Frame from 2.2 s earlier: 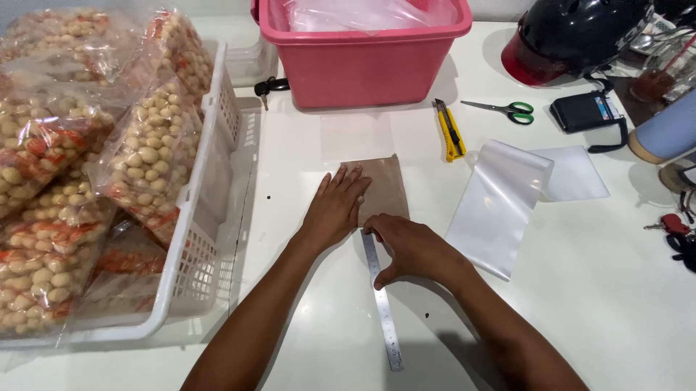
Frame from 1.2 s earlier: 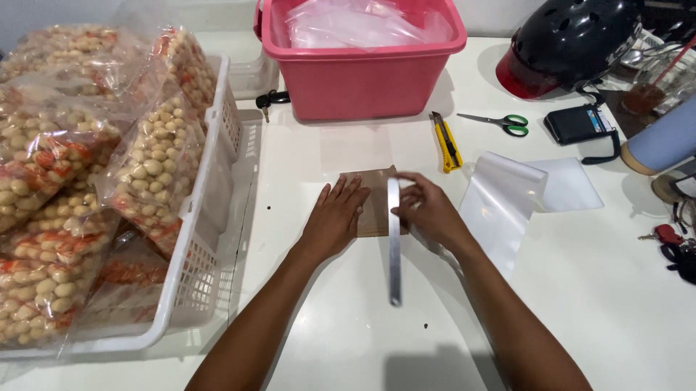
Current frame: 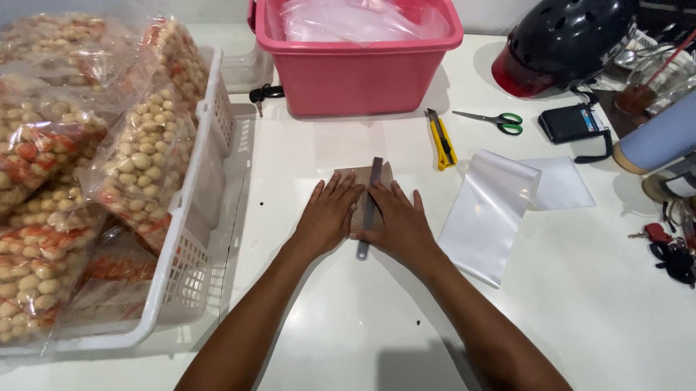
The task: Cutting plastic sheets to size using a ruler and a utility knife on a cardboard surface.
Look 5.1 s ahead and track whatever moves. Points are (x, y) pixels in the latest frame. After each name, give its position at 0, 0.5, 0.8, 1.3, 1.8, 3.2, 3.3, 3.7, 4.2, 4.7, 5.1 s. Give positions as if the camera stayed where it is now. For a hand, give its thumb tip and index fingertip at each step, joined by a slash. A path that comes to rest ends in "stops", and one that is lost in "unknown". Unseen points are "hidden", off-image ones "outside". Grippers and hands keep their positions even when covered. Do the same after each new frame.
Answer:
steel ruler: (370, 209) (383, 209) stops
yellow utility knife: (440, 140) (440, 140) (440, 140) (440, 140) (440, 140) (409, 191) (408, 192) (408, 185) (429, 179) (427, 179) (402, 189)
left hand: (352, 206)/(364, 188) (350, 206)/(363, 187) (351, 210)/(361, 187) (372, 214)/(378, 185) (390, 205)/(392, 180) (398, 231)/(384, 182) stops
right hand: (348, 234)/(369, 189) (372, 236)/(377, 189) (375, 238)/(378, 188) (375, 240)/(378, 187) (382, 239)/(382, 192) (412, 208)/(411, 177) (410, 209)/(409, 179) (410, 202)/(412, 172) (424, 198)/(432, 169) (423, 201)/(428, 170) (407, 210)/(404, 177)

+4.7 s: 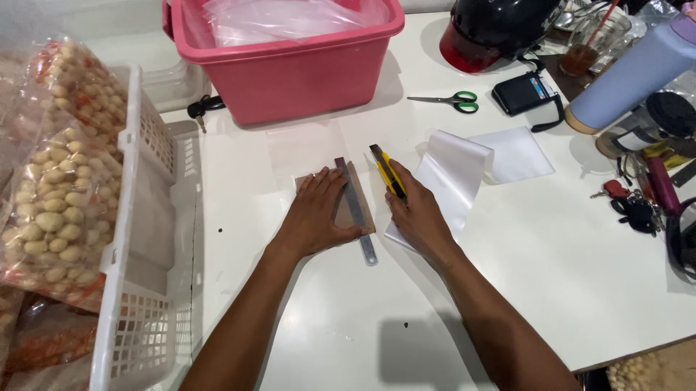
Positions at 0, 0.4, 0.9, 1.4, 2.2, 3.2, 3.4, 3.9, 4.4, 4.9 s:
yellow utility knife: (389, 174) (367, 188) (365, 194) (370, 189) (367, 189) (367, 191) (365, 190) (367, 190) (392, 254) (371, 189)
right hand: (389, 198)/(389, 164) (375, 209)/(367, 175) (372, 214)/(363, 179) (377, 208)/(373, 174) (374, 212)/(369, 179) (375, 212)/(367, 179) (374, 212)/(366, 178) (368, 212)/(361, 176) (408, 279)/(390, 238) (379, 211)/(370, 175)

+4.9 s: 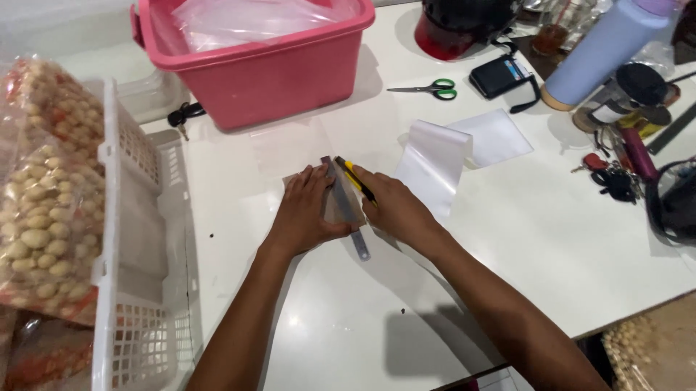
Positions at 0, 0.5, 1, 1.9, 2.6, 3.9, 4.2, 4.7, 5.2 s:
yellow utility knife: (358, 181) (348, 188) (380, 234) (375, 155) (351, 180) (362, 202) (341, 180) (372, 243) (368, 157)
right hand: (367, 201)/(356, 167) (357, 208)/(346, 176) (401, 259)/(375, 219) (357, 189)/(365, 170) (359, 195)/(353, 167) (370, 218)/(360, 190) (349, 192)/(339, 166) (392, 263)/(376, 235) (350, 203)/(361, 169)

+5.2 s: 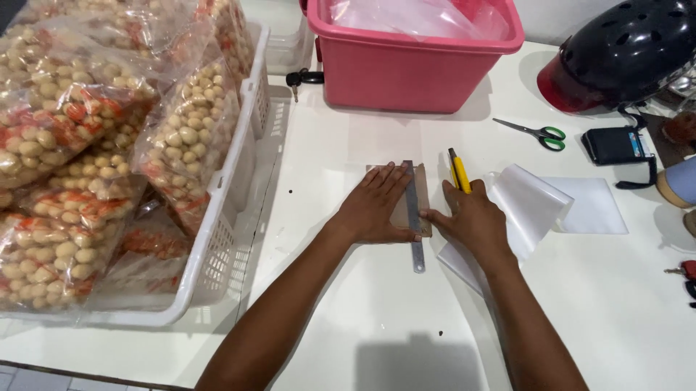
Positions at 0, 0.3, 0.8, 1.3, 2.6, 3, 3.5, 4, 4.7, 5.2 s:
yellow utility knife: (461, 177) (471, 180) (498, 179) (477, 180) stops
clear plastic sheet: (399, 209) (399, 209) (387, 204) (380, 177) (403, 202) (404, 203) (406, 206) (400, 203) (407, 212) (407, 202)
left hand: (420, 241)/(408, 177) (417, 245)/(407, 178) (396, 198)/(402, 167) (378, 170)/(381, 141) (381, 190)/(381, 182) (377, 191)/(380, 190) (379, 192)/(383, 194) (377, 189)/(382, 189) (403, 215)/(403, 212) (380, 188)/(377, 188)
right hand: (425, 213)/(446, 186) (435, 221)/(453, 188) (462, 206)/(480, 183) (467, 204)/(472, 192) (445, 192)/(439, 185) (447, 190)/(440, 186) (460, 186)/(448, 190) (484, 187)/(475, 194) (401, 218)/(411, 204) (442, 194)/(447, 186)

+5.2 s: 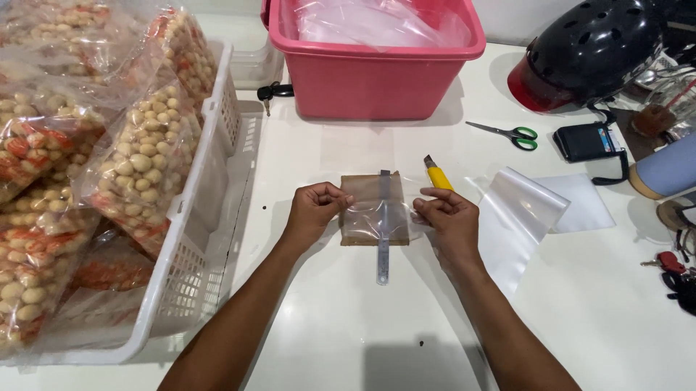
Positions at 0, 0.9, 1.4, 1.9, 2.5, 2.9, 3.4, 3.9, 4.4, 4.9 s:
clear plastic sheet: (383, 211) (379, 204) (381, 203) (381, 207) (381, 211) (370, 218) (377, 224) (382, 216) stops
left hand: (353, 198)/(350, 199) (351, 199)/(351, 195) (347, 199)/(348, 194) (353, 201)/(352, 194) (353, 194)/(350, 190) (360, 215)/(355, 204) (365, 223)/(364, 209) (358, 208)/(363, 209) (381, 232)/(376, 200) (376, 217)/(375, 211)
right hand: (416, 201)/(422, 193) (411, 199)/(398, 202) (420, 200)/(410, 210) (410, 210)/(407, 209) (384, 233)/(377, 221) (383, 231)/(374, 231) (404, 228)/(390, 221) (419, 206)/(409, 191) (398, 220)/(403, 198) (397, 217)/(402, 201)

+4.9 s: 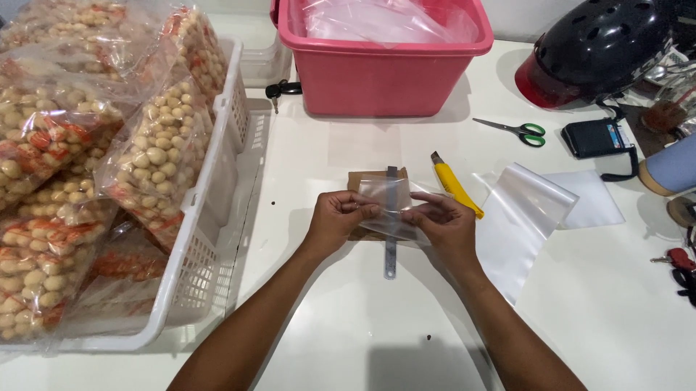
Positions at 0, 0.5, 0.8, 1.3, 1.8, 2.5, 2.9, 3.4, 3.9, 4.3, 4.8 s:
clear plastic sheet: (386, 209) (387, 206) (394, 200) (396, 214) (385, 241) (385, 230) (391, 217) (368, 162) (380, 171) (395, 191) (427, 165)
left hand: (382, 212)/(381, 207) (383, 207)/(381, 206) (370, 195)/(371, 194) (377, 206)/(374, 203) (378, 210)/(382, 204) (370, 198)/(372, 197) (376, 210)/(378, 188) (365, 194)/(363, 185) (372, 201)/(371, 192) (381, 215)/(379, 196) (359, 202)/(359, 185)
right hand: (403, 212)/(408, 197) (403, 213)/(411, 190) (420, 200)/(429, 187) (413, 217)/(427, 176) (400, 256)/(409, 194) (420, 220)/(419, 201) (421, 218)/(428, 193) (403, 219)/(392, 202) (439, 202)/(435, 173) (448, 190)/(435, 175) (451, 177)/(451, 169)

